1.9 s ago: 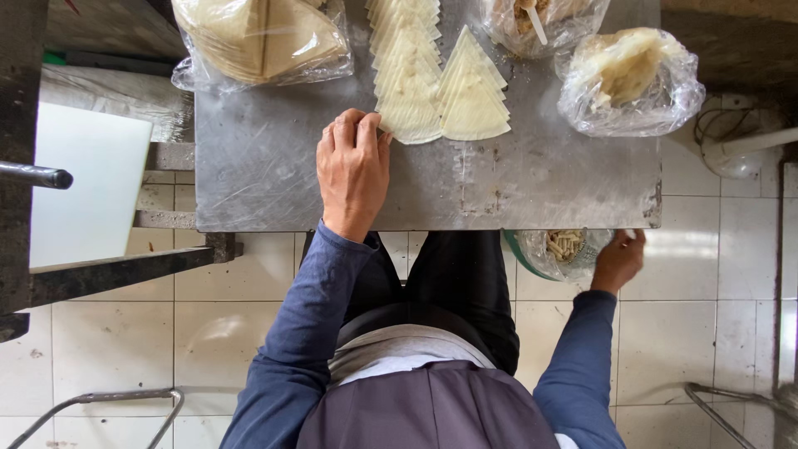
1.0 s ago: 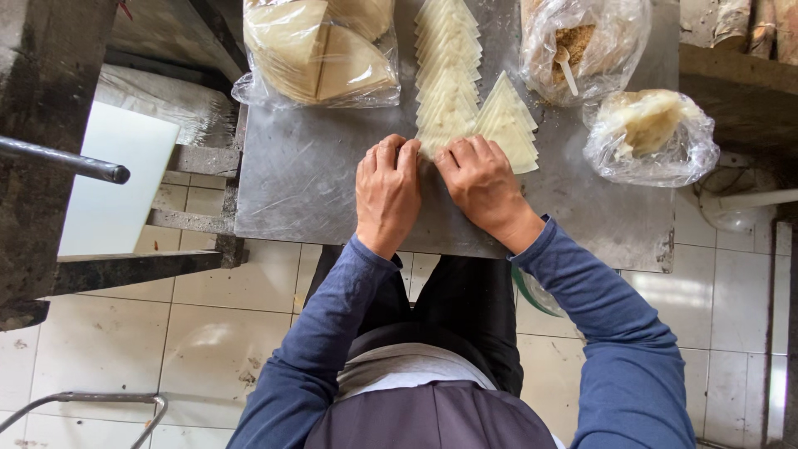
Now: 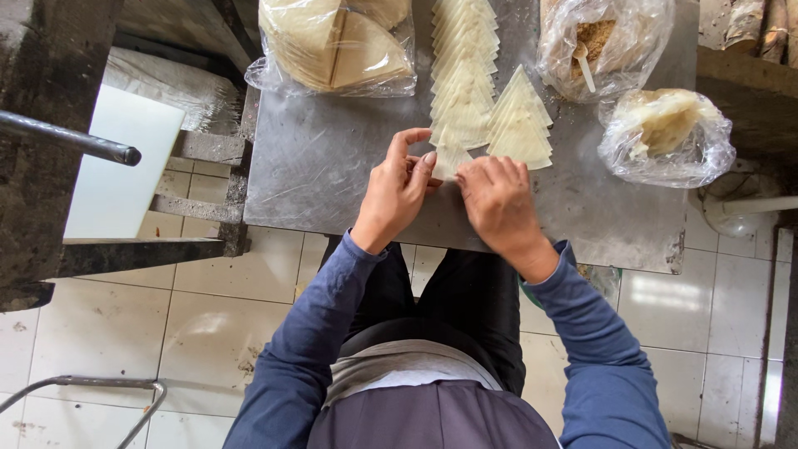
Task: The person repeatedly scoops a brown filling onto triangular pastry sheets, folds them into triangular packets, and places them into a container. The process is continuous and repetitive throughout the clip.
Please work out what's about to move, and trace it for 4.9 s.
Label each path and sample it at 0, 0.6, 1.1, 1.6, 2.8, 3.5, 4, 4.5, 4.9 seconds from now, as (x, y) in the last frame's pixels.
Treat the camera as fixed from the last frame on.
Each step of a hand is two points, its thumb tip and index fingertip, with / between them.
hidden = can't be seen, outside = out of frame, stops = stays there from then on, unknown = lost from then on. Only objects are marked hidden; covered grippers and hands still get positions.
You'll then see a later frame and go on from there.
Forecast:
triangular pastry sheet: (450, 162) (450, 176) (451, 180) (453, 183) (457, 183) (454, 190) stops
small white plastic spoon: (583, 66) (583, 66) (583, 66) (585, 67) (583, 73) (600, 76) (529, 166) (467, 197) (464, 198)
left hand: (432, 157)/(425, 133) (440, 170)/(439, 138) (435, 176)/(427, 152) (431, 177)/(423, 162) (432, 176)/(425, 165) (428, 181)/(421, 171) (423, 181)/(416, 170) stops
right hand: (457, 179)/(461, 174) (463, 203)/(466, 187) (472, 204)/(474, 190) (591, 88)/(607, 75) (596, 80)/(596, 81) (612, 87)/(609, 86) (546, 175)/(542, 167) (490, 204)/(484, 193) (494, 215)/(485, 201)

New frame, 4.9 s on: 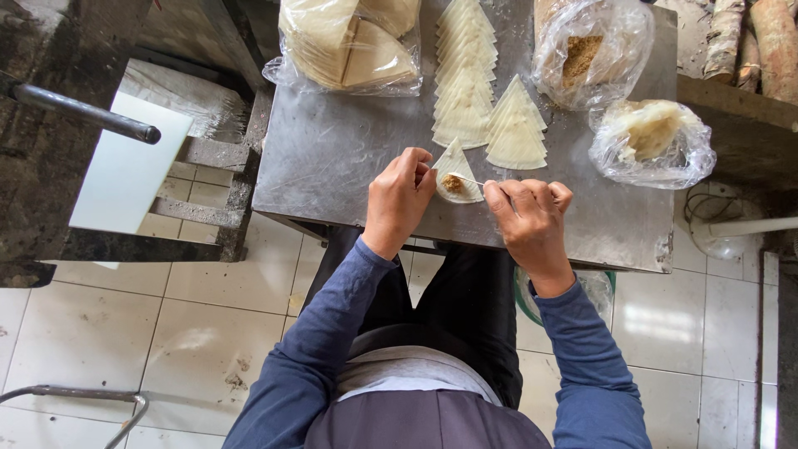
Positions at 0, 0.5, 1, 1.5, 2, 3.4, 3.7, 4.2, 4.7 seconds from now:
triangular pastry sheet: (455, 176) (459, 180) (461, 172) (461, 169) (461, 171) (460, 172) (458, 170) (458, 167) (457, 158)
small white plastic spoon: (470, 181) (593, 89) (579, 73) stops
left hand: (431, 170)/(424, 158) (435, 174)/(433, 161) (441, 173)/(440, 161) (447, 173)/(444, 161) (447, 177)/(448, 166) (445, 179)/(448, 169) (447, 180)/(448, 170) (443, 178)/(450, 166) (444, 191)/(448, 181)
right hand: (497, 202)/(489, 187) (609, 93)/(608, 88) (491, 204)/(492, 185) (481, 184)/(483, 174) (482, 197)/(486, 187) (482, 191)/(485, 187) (480, 182)/(485, 171) (463, 183)/(465, 166) (458, 203)/(459, 177)

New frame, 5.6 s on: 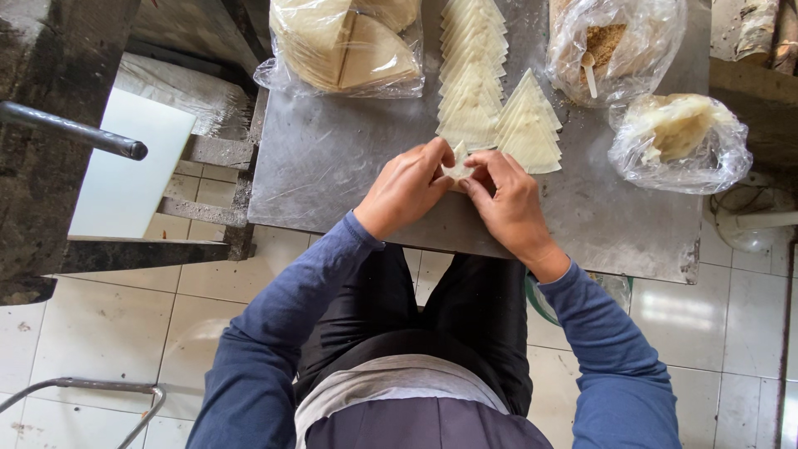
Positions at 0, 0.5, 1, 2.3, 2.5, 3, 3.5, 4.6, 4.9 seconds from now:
triangular pastry sheet: (459, 168) (461, 167) (459, 165) (457, 160) (460, 185) (460, 170) (462, 168) hidden hidden
left hand: (448, 182)/(444, 164) (452, 184)/(449, 178) (447, 177)/(442, 170) (443, 166)/(444, 161) (445, 190)/(446, 185) (429, 171)/(433, 151) (427, 173)/(429, 154) (440, 180)/(442, 162) (425, 159)/(427, 142)
right hand: (464, 182)/(468, 167) (465, 186)/(465, 173) (459, 181)/(461, 172) (463, 173)/(467, 163) (462, 198)/(467, 187) (447, 190)/(468, 140) (463, 175)/(468, 163) (657, 307)/(668, 303) (745, 299)/(753, 294)

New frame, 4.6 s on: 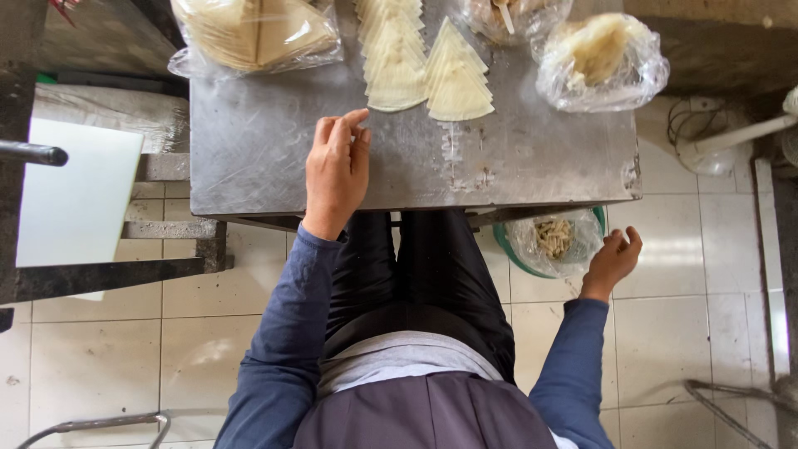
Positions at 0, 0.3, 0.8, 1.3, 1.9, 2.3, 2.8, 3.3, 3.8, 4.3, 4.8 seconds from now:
triangular pastry sheet: (395, 87) (395, 87) (395, 87) (391, 79) (390, 70) (386, 71) (386, 74) (385, 77) (387, 99) stops
small white plastic spoon: (505, 14) (505, 14) (505, 14) (505, 14) (505, 14) (505, 14) (505, 14) (505, 14) (505, 14) outside outside
left hand: (364, 130)/(362, 112) (339, 108)/(336, 90) (355, 95)/(341, 89) (363, 99)/(354, 85) (367, 96)/(365, 86) (360, 74)/(359, 62) (352, 61)/(354, 64) (352, 59)/(358, 67) (363, 85)/(358, 63) (365, 89)/(357, 70) (364, 89)/(356, 74)
right hand: (621, 230)/(632, 225) (683, 193)/(689, 186) (397, 98)/(387, 86) (386, 111)/(384, 84) (383, 90)/(384, 75) (387, 81)/(387, 66) (387, 94)/(378, 81) (391, 89)/(384, 73) (475, 6)/(480, 5) (509, 1)/outside outside

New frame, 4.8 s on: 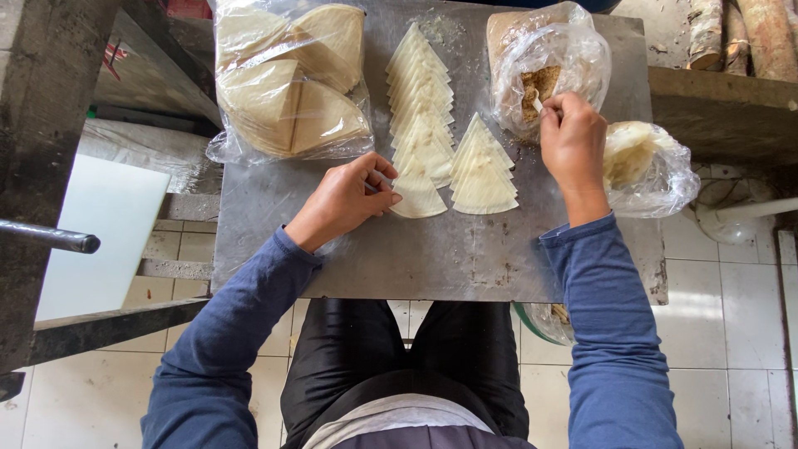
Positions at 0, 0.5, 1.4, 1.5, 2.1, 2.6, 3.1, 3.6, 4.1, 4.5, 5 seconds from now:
small white plastic spoon: (539, 106) (567, 98) (428, 191) (425, 190) (421, 191) (504, 128) (534, 107) stops
left hand: (397, 197)/(390, 180) (395, 199)/(390, 182) (388, 203)/(386, 183) (389, 202)/(385, 183) (390, 202)/(386, 182) (388, 201)/(386, 183) (387, 190)/(388, 180) (397, 199)/(392, 183) (399, 204)/(397, 187) (402, 206)/(400, 189) (402, 216)/(401, 204)
right hand: (546, 108)/(548, 106) (577, 101)/(575, 96) (448, 196)/(443, 189) (447, 196)/(439, 187) (452, 203)/(439, 194) (539, 132)/(534, 137) (483, 161)/(485, 148) (440, 212)/(434, 201) (429, 204)/(421, 192) (424, 213)/(418, 195) (423, 223)/(418, 205)

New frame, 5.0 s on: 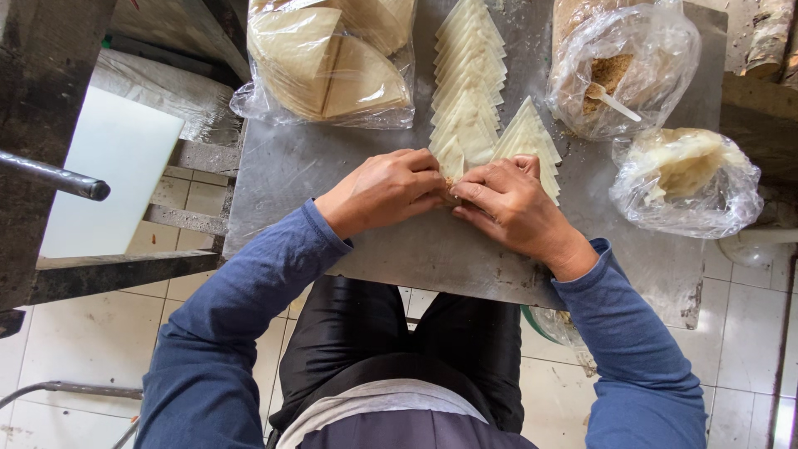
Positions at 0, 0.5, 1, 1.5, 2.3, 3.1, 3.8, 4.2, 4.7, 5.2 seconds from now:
triangular pastry sheet: (450, 177) (451, 173) (451, 177) (450, 177) (454, 174) (450, 170) (446, 187) (447, 176) (454, 167) (531, 186)
left hand: (438, 202)/(439, 189) (438, 194)/(443, 181) (437, 196)/(437, 186) (438, 188)/(437, 170) (442, 194)/(437, 182) (443, 173)/(435, 165) (439, 194)/(429, 187) (439, 166)/(434, 159) (436, 165)/(435, 153) (437, 155)/(426, 147)
right hand: (459, 212)/(457, 193) (456, 208)/(455, 188) (461, 199)/(459, 190) (462, 191)/(461, 182) (454, 196)/(457, 185) (455, 184)/(457, 171) (454, 204)/(455, 193) (450, 204)/(454, 161) (447, 184)/(452, 141) (531, 193)/(543, 180)

